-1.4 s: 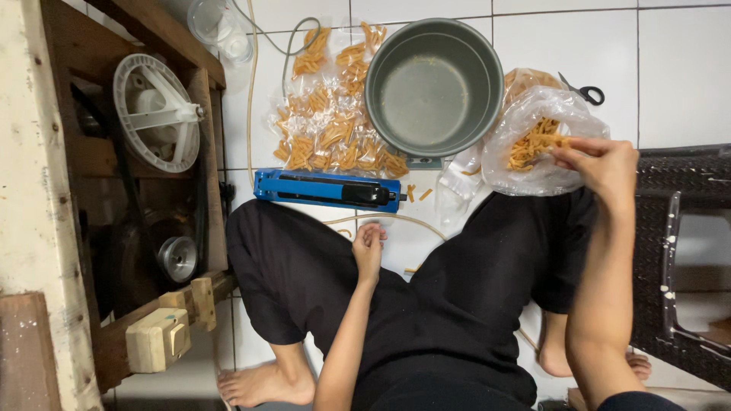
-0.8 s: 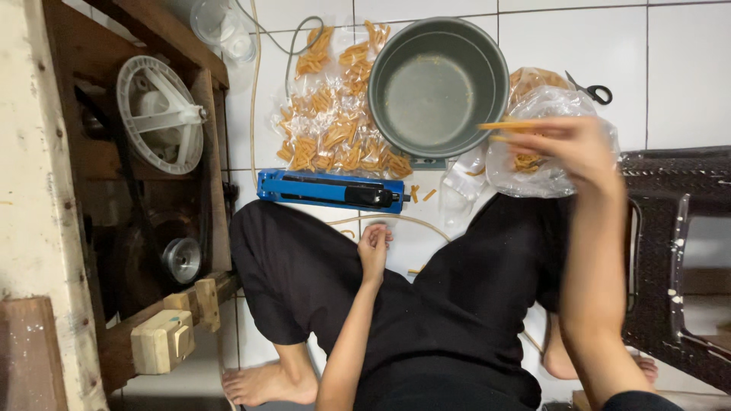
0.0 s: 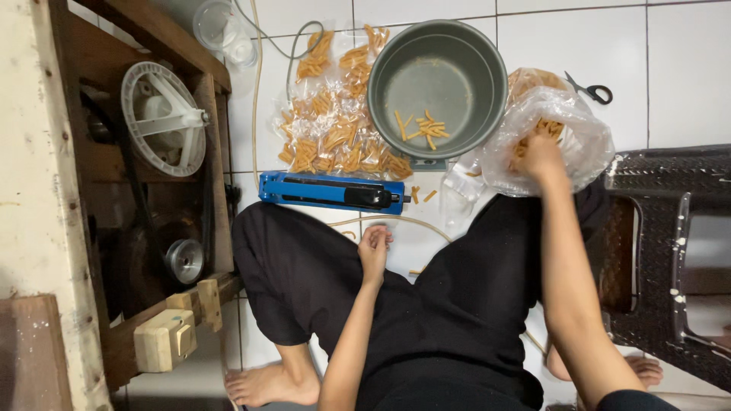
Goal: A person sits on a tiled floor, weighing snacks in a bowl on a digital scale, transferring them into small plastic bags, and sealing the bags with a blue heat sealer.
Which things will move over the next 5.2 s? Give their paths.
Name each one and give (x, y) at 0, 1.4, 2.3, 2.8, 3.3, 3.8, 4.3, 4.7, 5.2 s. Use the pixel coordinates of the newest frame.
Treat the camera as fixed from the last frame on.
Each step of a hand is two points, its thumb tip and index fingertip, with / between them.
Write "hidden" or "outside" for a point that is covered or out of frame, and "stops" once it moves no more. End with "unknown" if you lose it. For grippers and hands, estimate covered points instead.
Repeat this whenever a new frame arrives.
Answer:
handful of orange snack sticks: hidden (547, 137) (439, 118) hidden hidden hidden hidden hidden hidden
left hand: (384, 231)/(386, 228) (383, 229)/(386, 229) (384, 230)/(385, 227) (384, 230)/(384, 227) (386, 231)/(387, 228) (389, 233)/(390, 229) (441, 221)/(440, 208) (448, 228)/(446, 219) (444, 219)/(441, 211)
right hand: (510, 168)/(521, 142) (549, 139)/(556, 131) (425, 128)/(429, 113) (504, 125)/(517, 117) (471, 198)/(473, 211) (459, 197)/(459, 196) (484, 207)/(485, 203) (496, 194)/(499, 190) (432, 231)/(441, 213)

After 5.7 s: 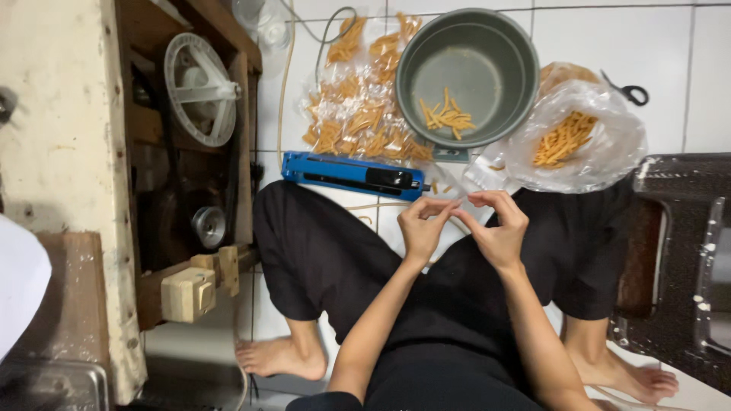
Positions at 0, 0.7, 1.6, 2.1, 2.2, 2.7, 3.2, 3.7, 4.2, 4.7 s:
small clear plastic bag: (459, 203) (452, 194) (460, 189) (448, 183) (448, 181) (449, 179) (458, 184) (457, 182) (456, 182) (449, 176)
pinch of orange snack sticks: hidden hidden hidden hidden hidden (456, 110) (466, 182) (458, 187) hidden hidden
left hand: (457, 204)/(452, 198) (459, 209)/(459, 200) (457, 209)/(462, 207) (437, 197)/(446, 180) (436, 196)/(444, 180) (443, 193)/(448, 178) (452, 193)/(454, 175) stops
right hand: (454, 209)/(469, 194) (456, 202)/(469, 174) (476, 192)/(466, 192) (461, 173)/(466, 169) (464, 135)/(464, 130) (461, 116)/(457, 99) (465, 177)/(471, 177) (466, 185)/(462, 184) (465, 190)/(459, 182) (428, 109)/(430, 87)

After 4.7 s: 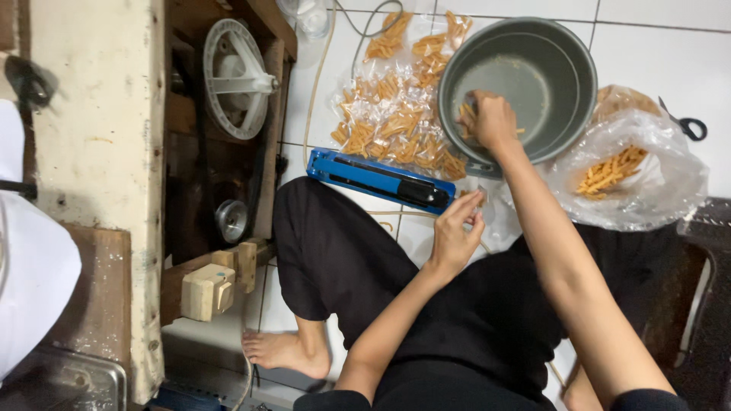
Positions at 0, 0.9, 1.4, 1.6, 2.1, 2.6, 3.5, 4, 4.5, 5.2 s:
pinch of orange snack sticks: (469, 111) (494, 208) hidden hidden hidden hidden hidden hidden hidden hidden
pinch of orange snack sticks: hidden hidden hidden (488, 124) (494, 146) (476, 198) hidden hidden hidden hidden
pinch of orange snack sticks: hidden hidden hidden hidden hidden hidden (487, 125) (494, 192) (491, 196) hidden
right hand: (464, 119)/(470, 97) (505, 203)/(514, 206) (490, 198)/(493, 195) (489, 119)/(497, 121) (495, 136)/(504, 122) (482, 196)/(483, 197) (489, 135)/(494, 122) (500, 186)/(508, 171) (492, 200)/(503, 192) (504, 181)/(502, 170)

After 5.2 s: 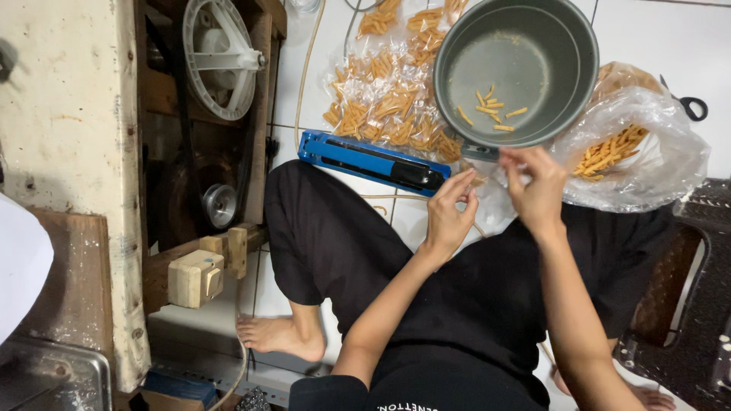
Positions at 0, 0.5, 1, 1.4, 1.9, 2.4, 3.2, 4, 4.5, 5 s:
pinch of orange snack sticks: hidden (486, 104) (496, 122) (475, 182) hidden hidden hidden hidden hidden hidden
pinch of orange snack sticks: hidden hidden hidden hidden hidden (479, 105) (478, 172) hidden hidden hidden
pinch of orange snack sticks: hidden hidden hidden hidden hidden hidden (500, 126) (499, 123) (491, 120) (475, 170)
left hand: (473, 190)/(476, 173) (470, 190)/(473, 171) (469, 188)/(472, 169) (469, 191)/(472, 170) (466, 187)/(469, 167) stops
right hand: (502, 162)/(500, 150) (489, 107)/(486, 99) (496, 123)/(501, 108) (478, 187)/(474, 183) (477, 158)/(480, 153) (483, 113)/(480, 94) (484, 164)/(484, 150) (499, 124)/(510, 114) (490, 123)/(495, 107) (471, 177)/(471, 171)

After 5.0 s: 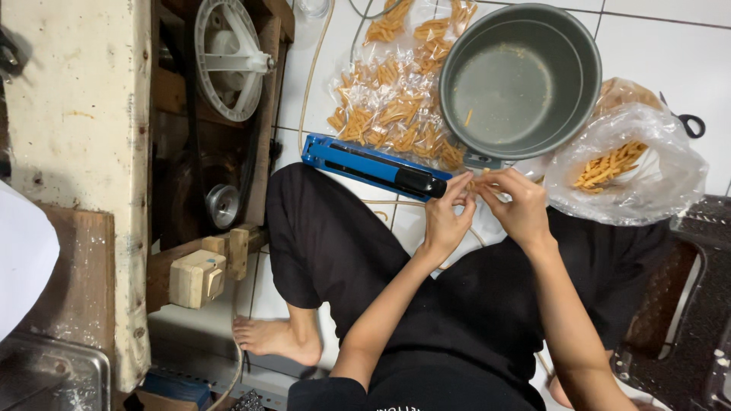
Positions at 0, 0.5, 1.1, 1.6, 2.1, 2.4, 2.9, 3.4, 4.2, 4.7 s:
small clear plastic bag: (475, 186) (474, 189) (474, 188) (474, 186) (474, 186) (489, 195) (490, 223) (495, 238) (403, 124) (395, 141)
single orange snack stick: (468, 118) (468, 118) (468, 118) (468, 115) (499, 160) (490, 195) hidden hidden hidden hidden
left hand: (469, 196)/(472, 174) (470, 197)/(473, 177) (470, 196)/(473, 175) (470, 195)/(473, 175) (471, 195)/(474, 175) (482, 201)/(493, 183) (497, 230)/(513, 195) (496, 250)/(501, 230) (413, 112)/(417, 98) (402, 142)/(404, 125)
right hand: (476, 186)/(476, 180) (480, 194)/(475, 190) (485, 196)/(479, 190) (467, 116)/(471, 106) (496, 158)/(495, 142) (493, 203)/(491, 198) (504, 240)/(503, 240) (516, 256)/(524, 224) (422, 140)/(420, 143) (409, 148)/(403, 145)

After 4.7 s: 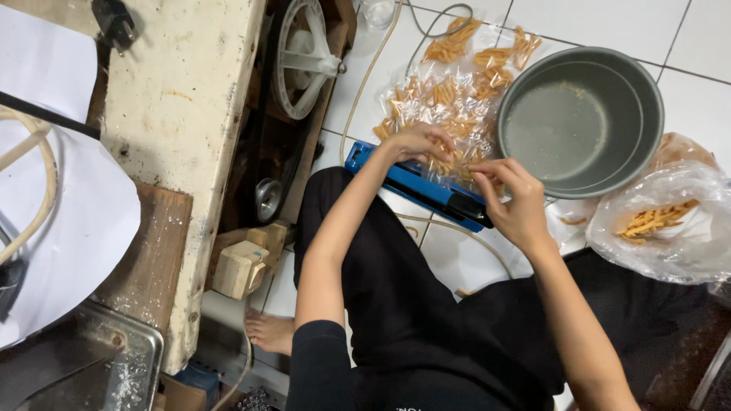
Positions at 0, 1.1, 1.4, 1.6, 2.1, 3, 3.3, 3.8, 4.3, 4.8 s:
small clear plastic bag: (451, 162) (439, 157) (442, 156) (445, 156) (447, 160) (447, 162) (448, 163) (446, 162) (448, 162) (462, 143)
left hand: (453, 163)/(456, 147) (444, 170)/(454, 140) (447, 176)/(458, 150) (450, 173)/(461, 143) (450, 169)/(465, 141) (460, 168)/(466, 141) (460, 167)/(468, 140) (456, 172)/(471, 142) (446, 185)/(457, 159) (473, 166)/(476, 137)
right hand: (473, 172)/(467, 168) (457, 213)/(466, 193) (462, 213)/(471, 193) (465, 217)/(474, 196) (464, 215)/(471, 195) (462, 215)/(473, 197) (437, 226)/(473, 194) stops

